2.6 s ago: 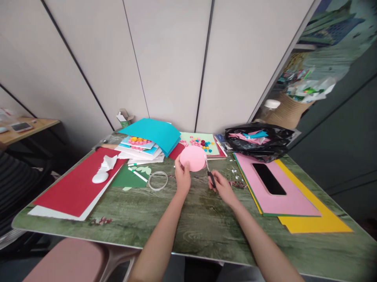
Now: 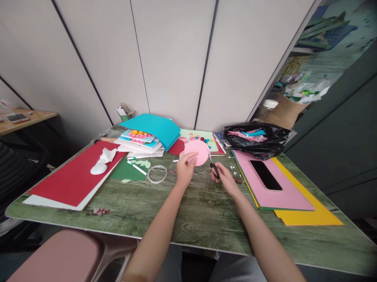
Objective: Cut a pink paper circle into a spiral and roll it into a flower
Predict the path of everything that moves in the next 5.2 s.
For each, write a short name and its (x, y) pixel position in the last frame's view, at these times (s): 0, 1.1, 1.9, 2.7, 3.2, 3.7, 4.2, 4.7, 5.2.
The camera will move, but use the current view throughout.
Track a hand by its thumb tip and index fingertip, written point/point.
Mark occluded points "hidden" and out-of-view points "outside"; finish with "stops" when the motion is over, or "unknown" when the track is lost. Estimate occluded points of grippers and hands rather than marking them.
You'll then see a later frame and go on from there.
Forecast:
left hand: (196, 158)/(198, 154) (195, 158)/(189, 147) (195, 158)/(195, 151) (198, 161)/(195, 149) (196, 158)/(196, 152) (196, 158)/(192, 149) (199, 160)/(196, 151) (195, 158)/(194, 151) (195, 159)/(192, 149)

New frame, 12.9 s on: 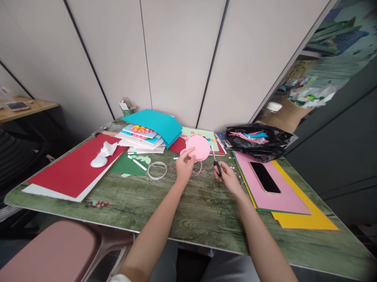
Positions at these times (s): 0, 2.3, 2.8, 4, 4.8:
large pink paper circle: (198, 148) (193, 150) (193, 144) (201, 109) (210, 114)
black-handled scissors: (216, 164) (254, 130) (264, 130) (225, 137) (231, 134)
left hand: (195, 156)/(195, 148) (193, 158)/(191, 150) (193, 149)/(190, 142) (202, 121)/(196, 109) (209, 126)/(205, 113)
right hand: (216, 166)/(216, 171) (254, 134)/(257, 133) (257, 130)/(263, 131) (226, 140)/(219, 137) (231, 135)/(230, 133)

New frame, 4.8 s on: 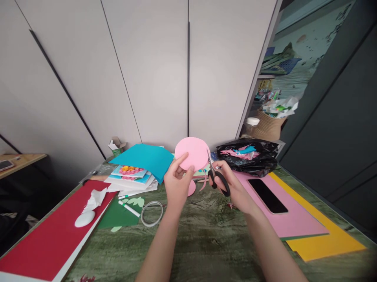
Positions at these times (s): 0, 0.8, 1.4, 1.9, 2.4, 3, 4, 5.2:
right hand: (213, 176)/(213, 171) (214, 177)/(215, 170) (212, 177)/(213, 170) (210, 179)/(211, 171) (209, 178)/(212, 171) (209, 184)/(210, 175) (212, 178)/(213, 170) (213, 179)/(215, 170)

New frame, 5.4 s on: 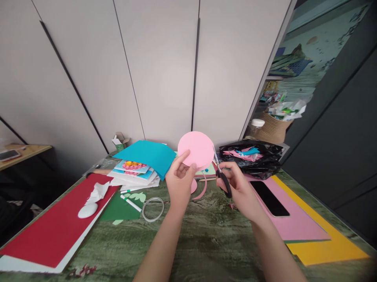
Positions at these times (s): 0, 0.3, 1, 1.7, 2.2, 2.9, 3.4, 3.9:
large pink paper circle: (196, 150) (195, 149) (200, 152) (197, 150) (197, 150) (197, 151) (192, 150) (162, 144)
black-handled scissors: (220, 173) (219, 173) (221, 171) (219, 172) (219, 172) (220, 172) (221, 171) (252, 155)
left hand: (194, 164)/(188, 151) (193, 163)/(186, 150) (196, 165)/(193, 150) (193, 163)/(192, 153) (192, 163)/(192, 154) (192, 164)/(192, 154) (187, 163)/(187, 152) (161, 161)/(157, 148)
right hand: (216, 179)/(218, 170) (215, 179)/(217, 169) (219, 175)/(220, 167) (216, 176)/(217, 168) (215, 177)/(217, 168) (216, 177)/(218, 168) (218, 176)/(220, 167) (254, 145)/(248, 150)

